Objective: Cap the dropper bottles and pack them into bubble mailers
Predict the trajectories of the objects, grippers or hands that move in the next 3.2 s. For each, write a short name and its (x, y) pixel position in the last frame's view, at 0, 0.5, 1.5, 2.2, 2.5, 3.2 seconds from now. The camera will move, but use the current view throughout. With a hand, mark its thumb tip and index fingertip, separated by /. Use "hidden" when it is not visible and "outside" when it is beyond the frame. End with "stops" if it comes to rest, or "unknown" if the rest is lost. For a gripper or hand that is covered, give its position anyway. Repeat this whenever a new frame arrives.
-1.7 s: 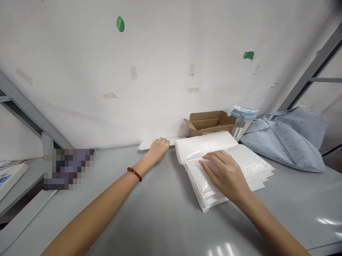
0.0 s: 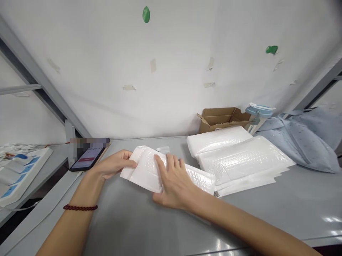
white bubble mailer: (168, 175) (190, 202) (198, 198) (200, 200) stops
small translucent dropper bottle: hidden (161, 153) (154, 155) hidden hidden hidden
small translucent dropper bottle: (164, 149) (164, 149) (164, 149) (164, 149) (158, 152) hidden
left hand: (139, 168)/(141, 167) (165, 171)/(161, 177) (146, 149)/(145, 154) (155, 154)/(156, 153) (150, 150)/(150, 153) (167, 169)/(169, 173)
right hand: (155, 195)/(155, 157) (167, 191)/(167, 164) (179, 179)/(175, 166) (178, 179)/(176, 166) (178, 179)/(175, 165) (176, 183)/(172, 168)

